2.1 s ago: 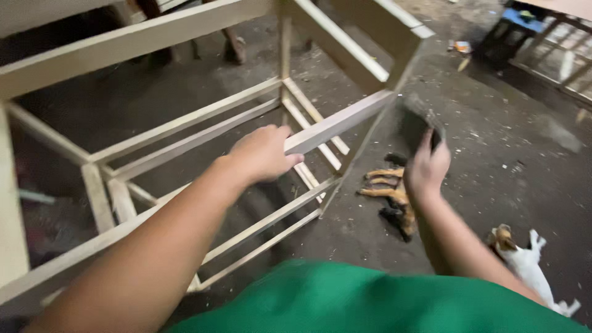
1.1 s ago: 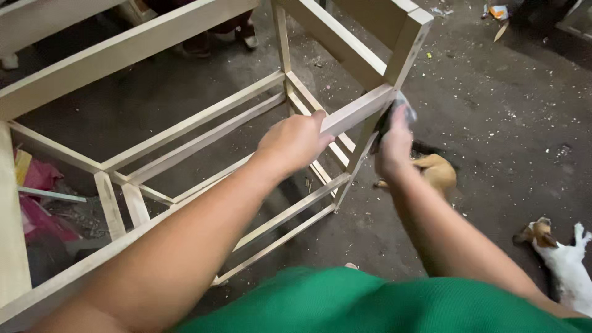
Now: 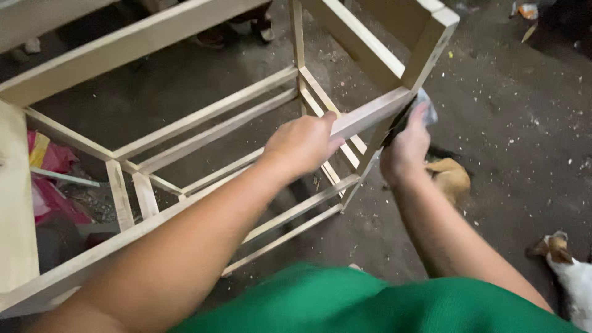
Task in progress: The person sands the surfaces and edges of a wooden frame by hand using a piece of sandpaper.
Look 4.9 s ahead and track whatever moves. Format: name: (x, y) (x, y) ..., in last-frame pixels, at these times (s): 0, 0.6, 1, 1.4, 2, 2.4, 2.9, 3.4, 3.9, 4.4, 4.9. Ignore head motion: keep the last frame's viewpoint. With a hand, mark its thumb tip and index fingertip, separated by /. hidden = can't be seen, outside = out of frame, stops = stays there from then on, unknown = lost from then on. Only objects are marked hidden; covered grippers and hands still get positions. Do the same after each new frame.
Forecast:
light wooden frame: (238, 134) (232, 134) (230, 130) (227, 132) (228, 133) (229, 129) (229, 134) (226, 133) (225, 135) (225, 137) (235, 120)
gray sandpaper sheet: (413, 113) (388, 147) (411, 113) (399, 132) (405, 125) (394, 136) (412, 112) (424, 91) (439, 59) (440, 64) (398, 110)
left hand: (341, 140)/(330, 124) (340, 138)/(329, 122) (339, 139)/(328, 123) (338, 144)/(328, 126) (337, 141)/(328, 123) (341, 140)/(330, 122) (338, 142)/(329, 124) (337, 143)/(327, 125) (337, 143)/(326, 127) (334, 142)/(326, 124) (329, 129)/(320, 121)
right hand: (420, 113)/(396, 105) (401, 120)/(382, 114) (414, 101)/(398, 99) (408, 112)/(387, 118) (411, 111)/(391, 109) (407, 116)/(387, 115) (416, 103)/(395, 110) (430, 90)/(405, 92) (445, 70)/(417, 63) (447, 59)/(418, 58) (407, 94)/(387, 105)

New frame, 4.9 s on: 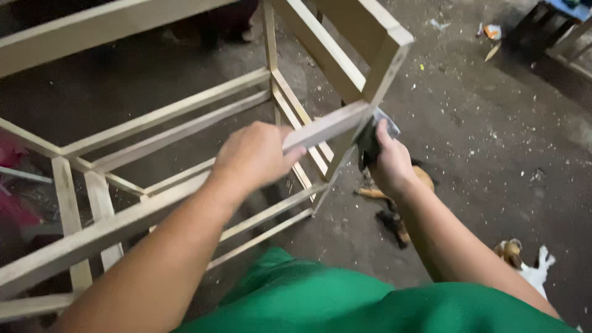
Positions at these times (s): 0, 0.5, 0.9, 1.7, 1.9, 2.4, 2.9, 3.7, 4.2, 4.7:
light wooden frame: (202, 134) (214, 116) (223, 156) (213, 180) (211, 191) (215, 192) (262, 175) (270, 171) (252, 174) (253, 180)
gray sandpaper sheet: (375, 135) (385, 96) (355, 92) (299, 83) (312, 108) (319, 125) (329, 48) (338, 110) (337, 106) (339, 85)
left hand: (302, 152)/(294, 142) (319, 147)/(301, 142) (266, 134)/(251, 137) (186, 186)/(132, 244) (169, 201)/(106, 252) (174, 207)/(106, 251) (259, 185)/(194, 208) (266, 188)/(264, 159) (298, 157)/(294, 164) (293, 156)/(287, 151)
right hand: (384, 121)/(365, 129) (387, 68)/(371, 70) (324, 53)/(311, 60) (293, 75)/(293, 84) (302, 87)/(301, 97) (320, 108)/(313, 119) (324, 63)/(318, 61) (335, 140)/(334, 99) (332, 128)/(318, 120) (338, 99)/(318, 114)

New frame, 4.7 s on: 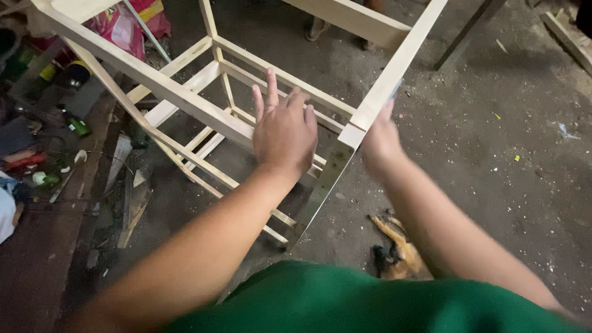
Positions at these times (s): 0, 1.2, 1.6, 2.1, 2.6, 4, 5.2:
light wooden frame: (268, 102) (262, 107) (262, 97) (272, 88) (271, 86) (277, 89) (273, 80)
gray sandpaper sheet: (396, 89) (401, 63) (382, 104) (387, 98) (391, 92) (389, 106) (420, 2)
left hand: (309, 105)/(309, 101) (288, 121)/(290, 115) (361, 165)/(356, 107) (359, 160)/(360, 107) (355, 156)/(359, 111) (355, 153)/(355, 108) (351, 153)/(352, 116)
right hand: (384, 98)/(365, 105) (383, 70)/(377, 72) (346, 132)/(352, 109) (368, 108)/(363, 102) (377, 98)/(364, 99) (382, 97)/(364, 96) (409, 18)/outside

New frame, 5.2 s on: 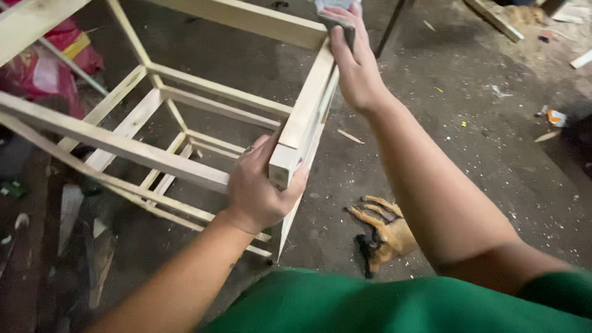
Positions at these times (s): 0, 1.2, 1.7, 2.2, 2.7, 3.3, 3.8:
light wooden frame: (211, 116) (219, 113) (219, 112) (226, 117) (233, 123) (231, 141) (153, 188)
gray sandpaper sheet: (339, 16) (284, 91) (290, 86) (334, 40) (361, 11) (359, 29) (313, 163)
left hand: (304, 169)/(298, 135) (303, 167)/(289, 127) (303, 166)/(295, 127) (311, 168)/(298, 129) (298, 165)/(281, 146) (190, 164)/(202, 169) outside
right hand: (332, 32)/(320, 13) (316, 78)/(297, 57) (312, 112)/(303, 77) outside outside (343, 3)/(349, 5) (299, 139)/(306, 136)

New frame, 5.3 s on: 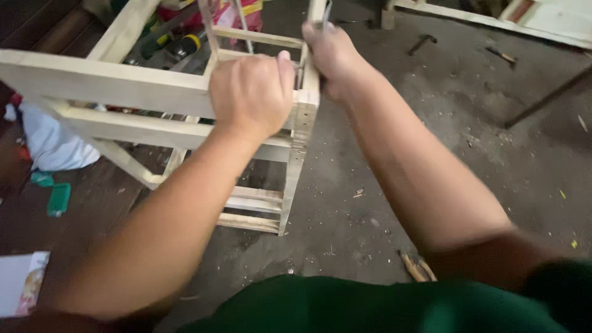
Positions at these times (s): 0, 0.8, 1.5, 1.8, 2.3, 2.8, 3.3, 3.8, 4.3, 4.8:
light wooden frame: (208, 97) (175, 78) (279, 51) (281, 41) (293, 30) (296, 29) (306, 30) (307, 44) (302, 43) (289, 41)
gray sandpaper sheet: (327, 19) (370, 55) (324, 26) (325, 13) (329, 23) (328, 40) (334, 26) (354, 37) (357, 1) (356, 8)
left hand: (288, 54)/(275, 84) (277, 52)/(273, 72) (323, 43)/(318, 52) (323, 38)/(318, 48) (327, 40)/(319, 48) (329, 47)/(323, 52) stops
right hand: (303, 27)/(297, 36) (375, 56)/(369, 60) (330, 3)/(325, 2) (324, 17)/(320, 14) (326, 25)/outside (331, 29)/(343, 6) (346, 8)/(331, 13) (358, 22)/(327, 46) outside/(336, 21) (349, 10)/(334, 29)

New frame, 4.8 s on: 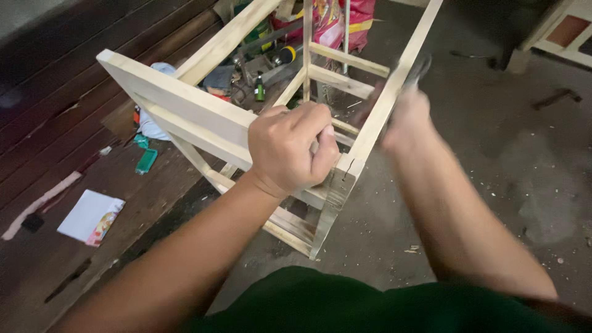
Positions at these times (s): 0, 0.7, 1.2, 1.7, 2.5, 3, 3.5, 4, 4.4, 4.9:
light wooden frame: (289, 113) (286, 105) (297, 94) (305, 87) (290, 87) (268, 100) (247, 100) (248, 111) (254, 104) (248, 104)
gray sandpaper sheet: (413, 74) (410, 81) (452, 3) outside (417, 79) (412, 80) (400, 60) (399, 60) (396, 78) (382, 97)
left hand: (328, 129)/(320, 132) (324, 127)/(317, 127) (332, 124)/(325, 124) (335, 123)/(329, 123) (328, 116)/(323, 117) (322, 124)/(316, 123) (323, 131)/(316, 129) (335, 144)/(337, 112) (294, 148)/(291, 102) (296, 148)/(289, 105)
right hand: (406, 75)/(382, 90) (402, 72)/(383, 88) (446, 14)/(423, 21) outside/(440, 7) (411, 71)/(392, 89) (415, 72)/(386, 85) (388, 73)/(399, 58) (384, 89)/(383, 75) (402, 114)/(394, 106) (377, 131)/(366, 125)

